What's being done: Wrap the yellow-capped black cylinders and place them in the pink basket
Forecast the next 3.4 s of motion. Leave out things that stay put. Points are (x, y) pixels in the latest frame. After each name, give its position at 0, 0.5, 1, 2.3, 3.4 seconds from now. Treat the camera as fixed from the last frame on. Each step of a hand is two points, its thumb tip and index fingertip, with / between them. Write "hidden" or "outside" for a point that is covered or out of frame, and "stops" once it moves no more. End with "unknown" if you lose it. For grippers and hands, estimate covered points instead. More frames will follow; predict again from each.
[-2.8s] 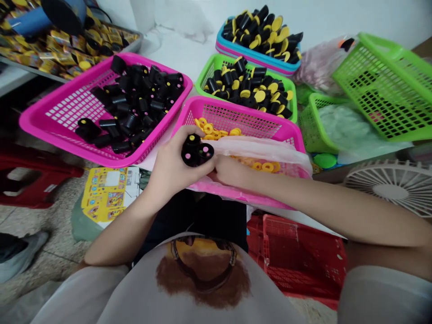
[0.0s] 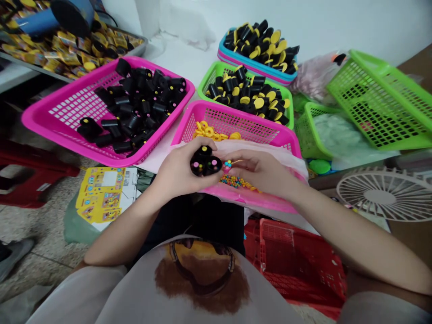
black cylinder with pink dot: (215, 165) (217, 168) (216, 168) (237, 192) (245, 196)
black cylinder with pink dot: (197, 167) (201, 169) (199, 168) (217, 190) (229, 197)
black cylinder with yellow dot: (204, 153) (208, 157) (206, 155) (227, 173) (234, 177)
left hand: (218, 172)/(213, 152) (217, 176)/(215, 157) (218, 176)/(217, 150) (242, 200)/(244, 152) (245, 206)/(250, 152)
right hand: (224, 172)/(216, 163) (226, 152)/(200, 151) (247, 159)/(230, 153) (250, 202)/(238, 195) (242, 213)/(241, 188)

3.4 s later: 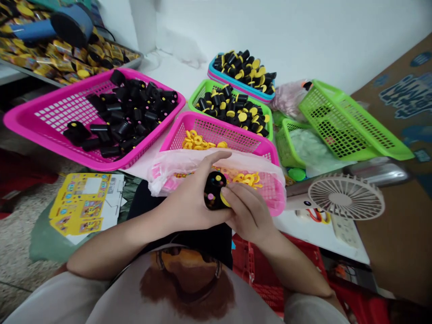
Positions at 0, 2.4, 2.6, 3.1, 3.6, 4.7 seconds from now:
black cylinder with yellow dot: (217, 181) hidden (203, 178) (203, 182) (205, 182) (197, 186)
yellow ring cap with tab: hidden (244, 184) (252, 182) (222, 200) stops
right hand: (224, 214)/(221, 189) (254, 186)/(244, 189) (264, 182)/(254, 178) (236, 206)/(222, 185) (208, 214)/(212, 189) (224, 218)/(221, 193)

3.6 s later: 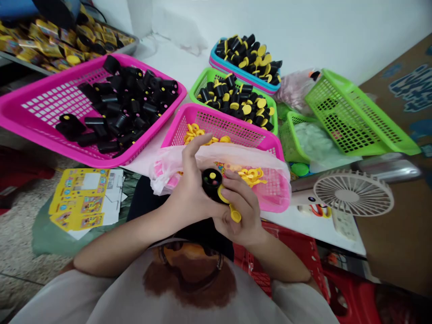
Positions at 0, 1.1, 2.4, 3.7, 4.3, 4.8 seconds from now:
black cylinder with yellow dot: (211, 180) (204, 185) (199, 181) (225, 204) (210, 208) (210, 218)
yellow ring cap with tab: hidden hidden hidden (234, 215) (220, 210) (207, 210)
left hand: (236, 207)/(210, 138) (238, 213)/(209, 138) (223, 192)/(213, 149) (236, 225)/(233, 207) (226, 215)/(215, 205) (220, 191)/(214, 199)
right hand: (215, 214)/(221, 189) (233, 219)/(230, 193) unknown

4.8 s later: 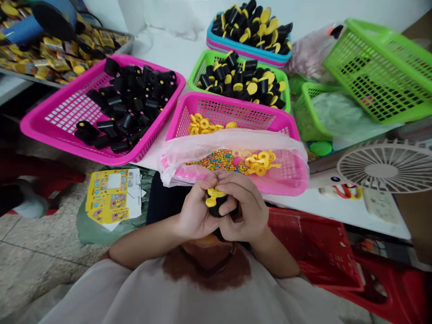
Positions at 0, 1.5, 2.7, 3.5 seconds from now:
bunch of three black cylinders: hidden hidden (128, 111) (227, 172)
left hand: (225, 176)/(221, 186) (136, 126)/(132, 105) (140, 145)/(126, 104) (223, 175)/(211, 150)
right hand: (223, 205)/(214, 189) (282, 245)/(270, 248) (221, 230)/(211, 217) (221, 190)/(252, 179)

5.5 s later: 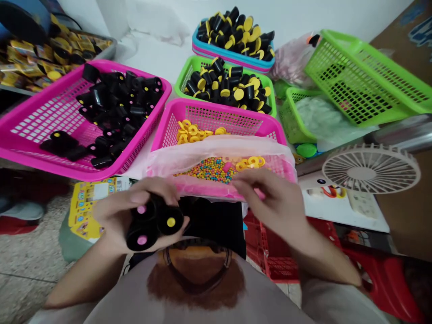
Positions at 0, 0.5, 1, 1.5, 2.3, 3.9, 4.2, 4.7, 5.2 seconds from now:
bunch of three black cylinders: hidden (163, 166) (156, 154) (157, 154) (198, 157) (175, 155) (176, 154) (172, 149) (174, 151)
right hand: (229, 182)/(224, 185) (229, 172)/(227, 173) (194, 161)/(184, 169) (192, 174)/(180, 174) (225, 143)/(202, 149) (234, 174)/(227, 175) (221, 166)/(211, 169) unknown

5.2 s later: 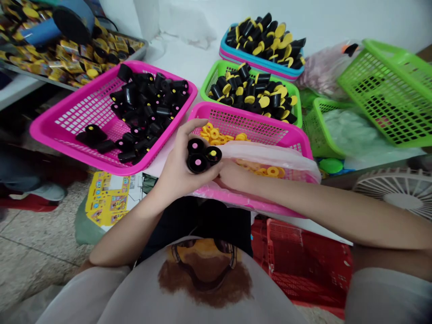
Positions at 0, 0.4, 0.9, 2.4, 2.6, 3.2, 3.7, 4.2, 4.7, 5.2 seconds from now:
bunch of three black cylinders: (202, 155) (202, 158) (210, 164) (204, 155) (203, 155) (206, 154) (206, 156) (207, 157) (236, 195) (241, 200)
yellow ring cap with tab: hidden hidden hidden hidden hidden hidden hidden (260, 185) (296, 187) (261, 202)
left hand: (225, 171)/(210, 123) (218, 169)/(216, 136) (224, 180)/(220, 123) (228, 175)/(212, 120) (227, 174)/(212, 120) (218, 163)/(217, 137) (218, 163)/(218, 145) (222, 165)/(217, 143) (245, 205)/(264, 168) (262, 214)/(260, 158)
right hand: (208, 175)/(201, 177) (226, 176)/(217, 174) (223, 145)/(204, 146) unknown

